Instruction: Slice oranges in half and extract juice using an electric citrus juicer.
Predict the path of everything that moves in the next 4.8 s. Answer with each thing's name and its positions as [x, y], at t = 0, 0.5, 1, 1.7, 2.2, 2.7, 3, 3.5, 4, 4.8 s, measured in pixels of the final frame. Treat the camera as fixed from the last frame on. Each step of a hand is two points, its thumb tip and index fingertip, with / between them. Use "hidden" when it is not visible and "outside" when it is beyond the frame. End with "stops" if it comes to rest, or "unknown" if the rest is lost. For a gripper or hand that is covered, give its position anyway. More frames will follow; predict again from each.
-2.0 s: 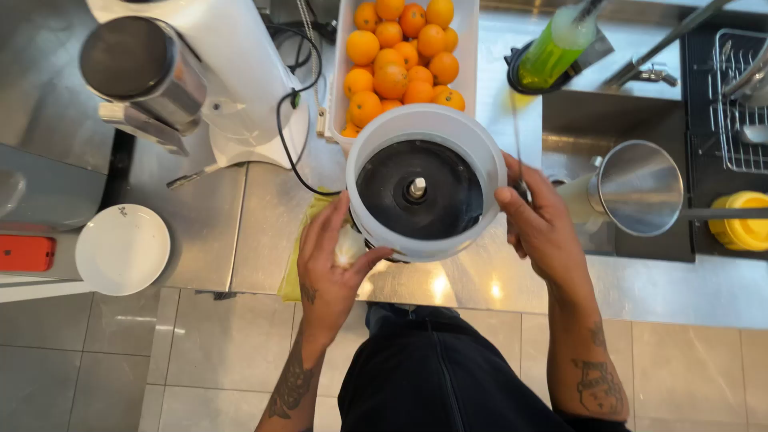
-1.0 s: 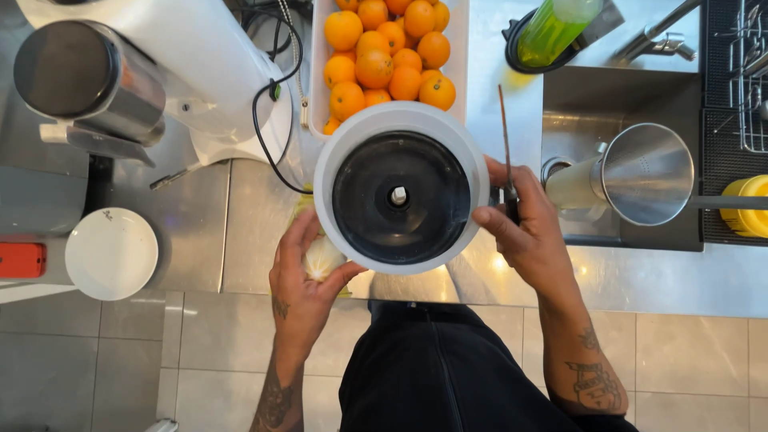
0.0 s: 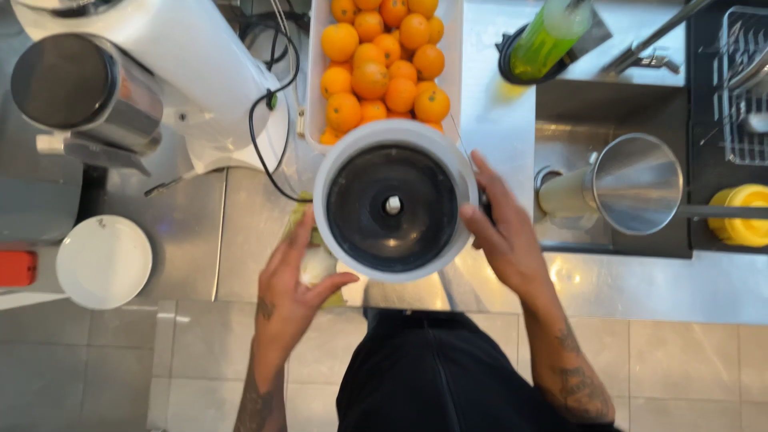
electric citrus juicer: [394, 200] [395, 214] [395, 214] [395, 214] [469, 227] [576, 142] [555, 118] stops
cream reamer cone: [316, 265] [399, 211] [409, 222] [395, 224] [461, 229] [576, 135] [561, 116] stops
black-handled knife: [475, 180] [555, 186] [520, 198] [516, 205] [552, 205] [582, 205] [569, 233] [533, 247] [515, 235] [680, 212]
yellow-green cloth: [295, 222] [295, 222] [295, 222] [295, 222] [295, 222] [295, 222] [295, 222] [296, 252] [364, 120] [364, 120]
left hand: [356, 278]/[307, 207] [408, 236]/[406, 176] [418, 242]/[396, 202] [281, 266]/[260, 227] [442, 292]/[416, 240] [544, 223]/[502, 151] [456, 213]/[443, 200] [303, 241]/[295, 213] [403, 116]/[418, 93] [503, 67]/[507, 75]
right hand: [467, 203]/[470, 175] [523, 217]/[523, 199] [496, 239]/[499, 201] [489, 228]/[486, 218] [482, 233]/[476, 230] [585, 174]/[576, 162] [580, 213]/[570, 206] [512, 246]/[508, 235] [541, 219]/[531, 210] [667, 213]/[675, 209]

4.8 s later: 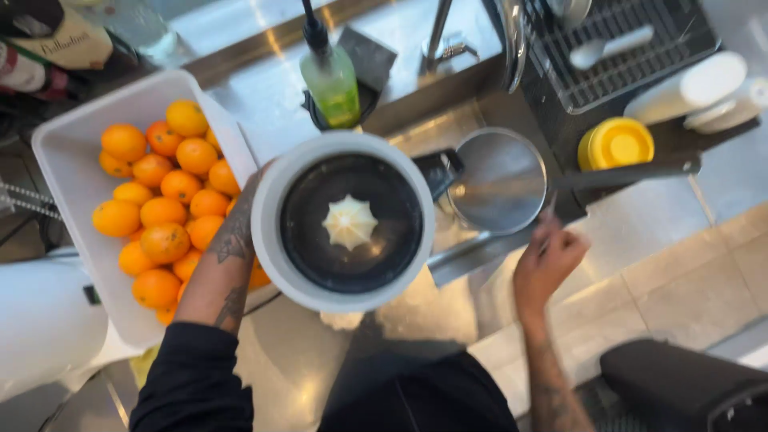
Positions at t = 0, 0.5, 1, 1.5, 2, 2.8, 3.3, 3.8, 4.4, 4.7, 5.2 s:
black-handled knife: [548, 222] [528, 182] [511, 176] [517, 171] [477, 145] [506, 303] [351, 376] [317, 377] [347, 360] [345, 360] [327, 368]
long-handled metal conical strainer: [497, 180] [492, 189] [478, 186] [477, 182] [468, 181] [507, 205] stops
orange: [164, 242] [164, 242] [164, 242] [164, 242] [164, 242] [189, 255] [270, 377] [305, 360] [314, 351] [310, 353] [295, 336]
left hand: [319, 163]/[331, 162] [297, 178]/[314, 177] [305, 182]/[313, 176] [310, 181]/[318, 176] [308, 175]/[316, 171] [176, 272]/[176, 233] [273, 418]/[237, 382] [312, 378]/[285, 369] [319, 372]/[294, 360] [309, 370]/[284, 358] [161, 334]/[158, 300]
right hand: [538, 229]/[543, 219] [520, 214]/[513, 186] [512, 199]/[500, 177] [513, 193]/[502, 167] [503, 166]/[476, 151] [492, 310]/[484, 301] [374, 412]/[367, 392] [335, 399]/[349, 395] [354, 372]/[355, 359] [352, 371]/[360, 366] [339, 377]/[349, 373]

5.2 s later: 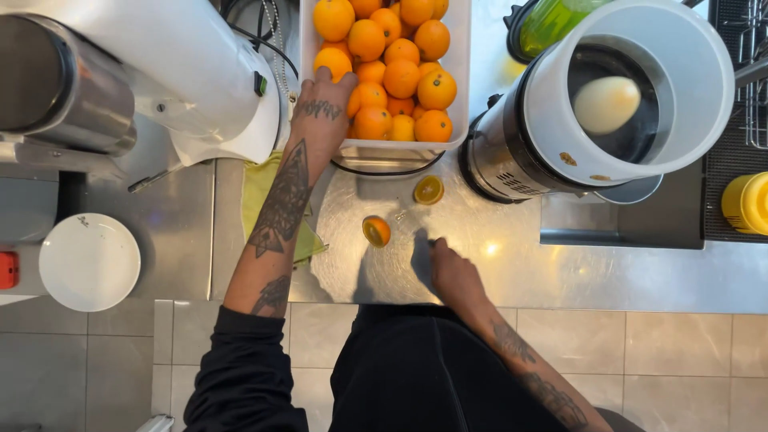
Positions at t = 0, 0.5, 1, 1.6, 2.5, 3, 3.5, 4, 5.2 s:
black-handled knife: [425, 236] [419, 219] [390, 230] [396, 224] [407, 219] [403, 228] [367, 223] [368, 219] [384, 227]
orange: [336, 94] [368, 207] [375, 213] [380, 206] [387, 193] stops
orange: [372, 122] [372, 122] [372, 122] [372, 122] [372, 122] [313, 186] [351, 213] [351, 204] [348, 218]
orange: [334, 17] [334, 17] [334, 17] [334, 17] [334, 17] [334, 17] [334, 17] [334, 17] [325, 67]
left hand: [332, 114]/[349, 82] [373, 228]/[351, 191] [375, 229]/[360, 208] [373, 222]/[363, 202] [375, 160]/[345, 134] [331, 209]/[293, 171] [357, 232]/[334, 201] [359, 220]/[336, 198] [326, 94]/[334, 57]
right hand: [434, 248]/[441, 250] [427, 245]/[437, 246] [402, 255]/[414, 257] [403, 246]/[406, 241] [421, 235]/[425, 233] [417, 254]/[428, 255] [383, 250]/[392, 248] [385, 247]/[393, 246] [397, 256]/[400, 243]

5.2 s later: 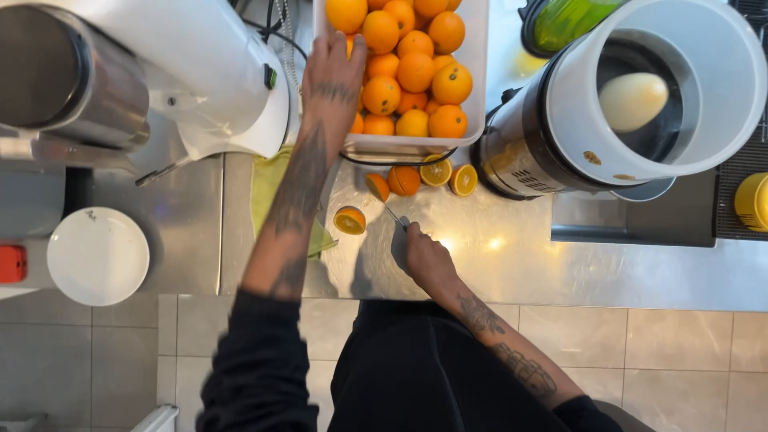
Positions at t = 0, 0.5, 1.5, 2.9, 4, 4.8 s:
black-handled knife: [398, 218] [449, 229] [447, 241] [453, 233] [428, 242] [415, 235]
orange: [344, 50] [381, 188] [427, 226] [438, 204] stops
orange: [451, 83] [451, 83] [451, 83] [454, 81] [393, 233] [400, 226]
left hand: [344, 80]/[355, 40] [389, 210]/[354, 182] [430, 244]/[416, 225] [452, 94]/[454, 66] [405, 253]/[381, 236] [408, 247]/[391, 229]
right hand: [412, 247]/[415, 234] [457, 260]/[469, 262] [462, 266]/[466, 256] [475, 263]/[478, 258] [439, 256]/[444, 249] [432, 260]/[433, 252]

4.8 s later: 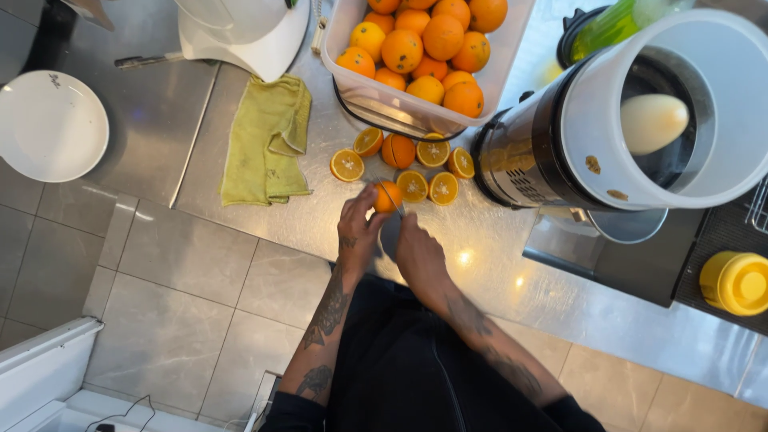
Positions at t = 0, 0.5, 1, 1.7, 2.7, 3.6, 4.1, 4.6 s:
black-handled knife: [397, 206] [391, 203] [405, 224] [412, 231] [392, 239] [436, 243] [427, 235] [408, 258]
orange: [385, 197] [389, 200] [389, 178] stops
orange: [402, 49] [402, 49] [402, 49] [363, 194] [377, 221] [374, 192] stops
orange: hidden hidden hidden hidden hidden outside [384, 189] [392, 242]
left hand: [386, 216]/[375, 191] [385, 211]/[373, 184] [406, 87]/[388, 62] [367, 220]/[342, 187] [375, 243]/[361, 228] outside [397, 215]/[365, 184] [404, 262]/[377, 242]
right hand: [407, 236]/[410, 228] [394, 223]/[405, 215] [421, 255]/[426, 250] [426, 267]/[438, 267] [395, 257]/[401, 248] [449, 279]/[458, 275] [437, 272]/[451, 273] [425, 283]/[435, 281]

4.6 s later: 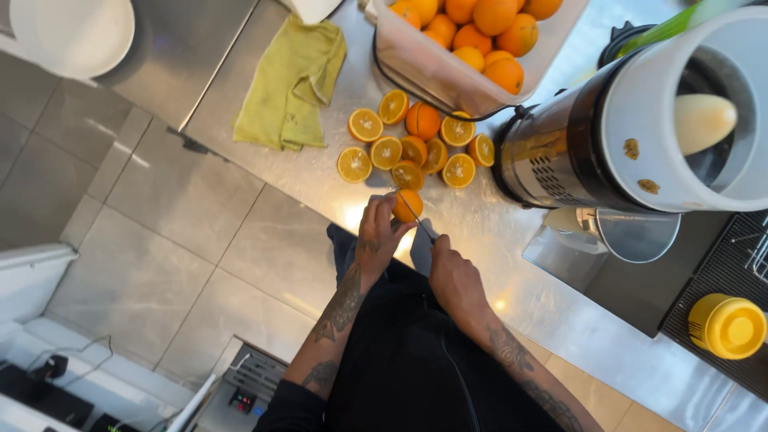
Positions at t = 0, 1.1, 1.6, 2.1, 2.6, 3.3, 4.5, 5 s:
black-handled knife: [420, 222] [448, 218] [479, 239] [433, 226] [431, 223] [439, 228] [438, 231] [432, 239]
orange: [407, 205] [449, 188] stops
orange: [494, 12] [507, 1] [439, 140] [416, 210] [417, 209] [434, 201] [404, 172] [404, 172]
left hand: [416, 223]/[395, 196] outside [441, 164]/[443, 104] [420, 229]/[412, 205] [416, 224]/[410, 200] [440, 193]/[444, 165] [414, 242]/[400, 211] [411, 235]/[402, 207]
right hand: [433, 249]/[442, 250] [465, 253]/[469, 250] [486, 272]/[497, 278] [445, 255]/[456, 257] [437, 238]/[441, 238] [444, 241]/[451, 241] [451, 265]/[462, 267] [442, 261]/[448, 259]

